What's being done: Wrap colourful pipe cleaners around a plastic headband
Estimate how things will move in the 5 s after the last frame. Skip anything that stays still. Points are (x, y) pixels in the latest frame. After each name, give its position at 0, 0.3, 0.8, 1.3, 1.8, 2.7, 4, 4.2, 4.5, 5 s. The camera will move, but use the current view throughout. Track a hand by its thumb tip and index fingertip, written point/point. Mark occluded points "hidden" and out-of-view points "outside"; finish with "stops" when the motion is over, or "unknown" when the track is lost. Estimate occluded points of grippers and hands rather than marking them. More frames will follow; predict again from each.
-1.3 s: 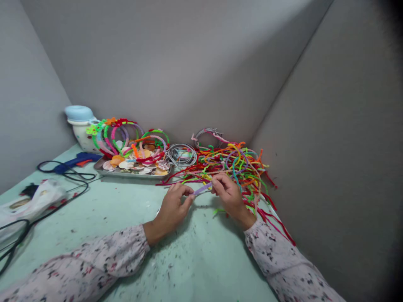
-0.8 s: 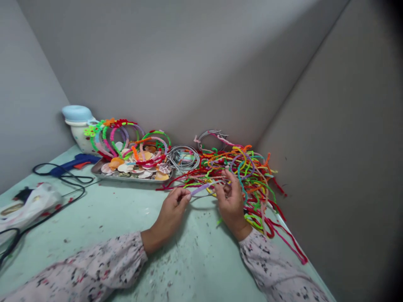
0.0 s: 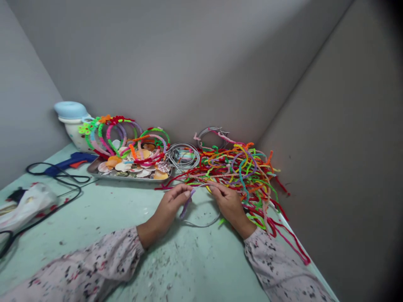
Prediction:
grey headband partly wrapped in purple: (201, 207) (201, 212) (201, 215) (200, 211) (203, 205) (204, 200) (202, 211) (202, 210) (202, 213) (202, 214)
left hand: (190, 192)/(194, 192) (192, 192)/(193, 200) (192, 194)/(193, 200) (190, 193)/(191, 200) (194, 192)/(200, 197) (189, 192)/(198, 191) (192, 190)/(198, 195) (191, 190)/(197, 195) (191, 192)/(194, 196) (194, 194)/(193, 201)
right hand: (211, 187)/(207, 181) (210, 189)/(206, 183) (212, 189)/(205, 186) (212, 187)/(205, 186) (217, 183)/(208, 185) (222, 181)/(214, 184) (214, 186)/(207, 191) stops

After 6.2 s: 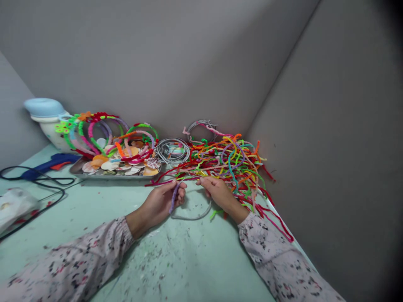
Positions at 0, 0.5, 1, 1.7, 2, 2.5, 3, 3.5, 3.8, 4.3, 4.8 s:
grey headband partly wrapped in purple: (190, 202) (191, 205) (193, 207) (193, 207) (194, 208) (198, 208) (204, 210) (201, 208) (201, 209) (201, 215) (199, 215)
teal pipe cleaner: (230, 169) (230, 169) (240, 162) (227, 172) (206, 178) (218, 163) (212, 169) (208, 172) (207, 173) (210, 181) (221, 192)
left hand: (178, 182)/(186, 186) (180, 185)/(186, 188) (182, 186)/(188, 191) (184, 187)/(189, 192) (184, 188)/(190, 192) (188, 190)/(191, 198) (192, 197)/(192, 201) (191, 196)/(190, 202) (191, 196)/(189, 203) (189, 197)/(188, 204) (192, 208)/(195, 203)
right hand: (201, 179)/(196, 185) (230, 171)/(236, 170) (238, 166)/(243, 175) (228, 185)/(228, 187) (218, 193)/(216, 196) (216, 173)/(212, 169) (209, 177)/(204, 178) (204, 182)/(199, 181) (195, 192)/(194, 189) (195, 195)/(194, 190) (200, 205)/(200, 204)

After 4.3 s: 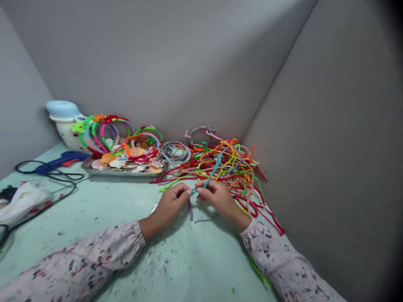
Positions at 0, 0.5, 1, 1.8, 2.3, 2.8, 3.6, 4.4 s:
teal pipe cleaner: (211, 176) (220, 185) (218, 185) (217, 185) (217, 182) (216, 183) stops
left hand: (192, 190)/(191, 198) (195, 200)/(197, 197) (194, 201)/(197, 201) (195, 203)/(194, 207) (195, 204)/(196, 208) (193, 204)/(194, 208) (190, 202)/(191, 205) (195, 206)/(195, 206)
right hand: (198, 189)/(196, 186) (202, 198)/(201, 198) (202, 199)/(202, 201) (202, 199)/(201, 199) (203, 197)/(202, 198) (203, 198)/(202, 199) (202, 198)/(203, 203) (203, 198)/(204, 203)

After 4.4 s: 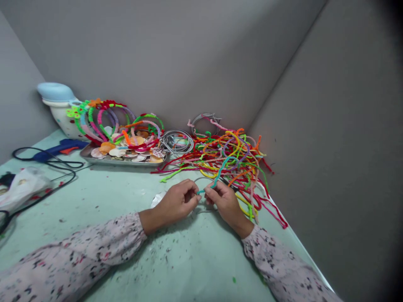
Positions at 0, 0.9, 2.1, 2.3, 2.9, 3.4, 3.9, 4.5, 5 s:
left hand: (198, 197)/(198, 197) (201, 198)/(198, 204) (199, 203)/(192, 213) (201, 202)/(195, 212) (206, 202)/(204, 204) (205, 202)/(203, 203) (201, 200)/(201, 200) (200, 201)/(199, 206) (201, 192)/(201, 199)
right hand: (206, 189)/(207, 194) (207, 186)/(208, 193) (207, 187)/(209, 192) (211, 183)/(210, 190) (208, 185)/(209, 192) (213, 181)/(214, 188) (213, 179)/(215, 187) (215, 179)/(217, 185) (214, 176)/(216, 184)

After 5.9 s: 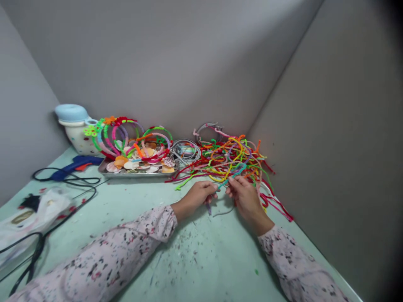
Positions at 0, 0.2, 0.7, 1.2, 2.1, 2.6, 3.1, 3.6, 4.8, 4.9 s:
grey headband partly wrapped in purple: (220, 200) (221, 200) (223, 198) (216, 209) (218, 211) stops
teal pipe cleaner: (232, 177) (232, 176) (226, 171) (232, 175) (235, 177) (233, 177) (233, 177) (233, 178) (230, 181) (230, 182)
left hand: (220, 186)/(217, 193) (221, 191)/(219, 194) (219, 187)/(216, 189) (220, 190)/(218, 191) (221, 189)/(218, 195) (220, 195)/(218, 197) (219, 194)/(220, 195) (219, 192)/(218, 196) (220, 188)/(219, 196) (221, 192)/(219, 197)
right hand: (229, 177)/(230, 184) (228, 178)/(228, 183) (229, 177)/(225, 179) (223, 184)/(220, 183) (228, 179)/(221, 184) stops

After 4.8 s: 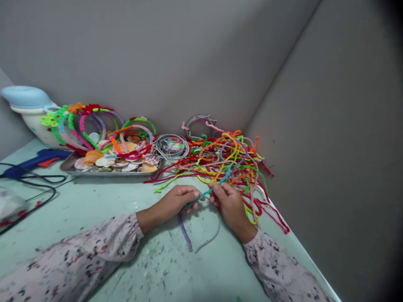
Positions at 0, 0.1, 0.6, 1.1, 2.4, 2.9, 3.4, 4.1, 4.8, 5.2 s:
left hand: (202, 193)/(202, 203) (204, 198)/(202, 204) (200, 202)/(200, 206) (202, 200)/(199, 205) (204, 199)/(201, 204) (202, 194)/(203, 203) (204, 194)/(206, 202) (202, 193)/(202, 204) (205, 199)/(202, 204) (204, 197)/(201, 207)
right hand: (214, 185)/(208, 189) (215, 184)/(210, 189) (215, 184)/(212, 191) (216, 184)/(213, 190) (213, 186)/(214, 195) (214, 184)/(216, 192) (218, 181)/(219, 191) (220, 179)/(222, 187) (222, 178)/(225, 186) (225, 177)/(226, 184)

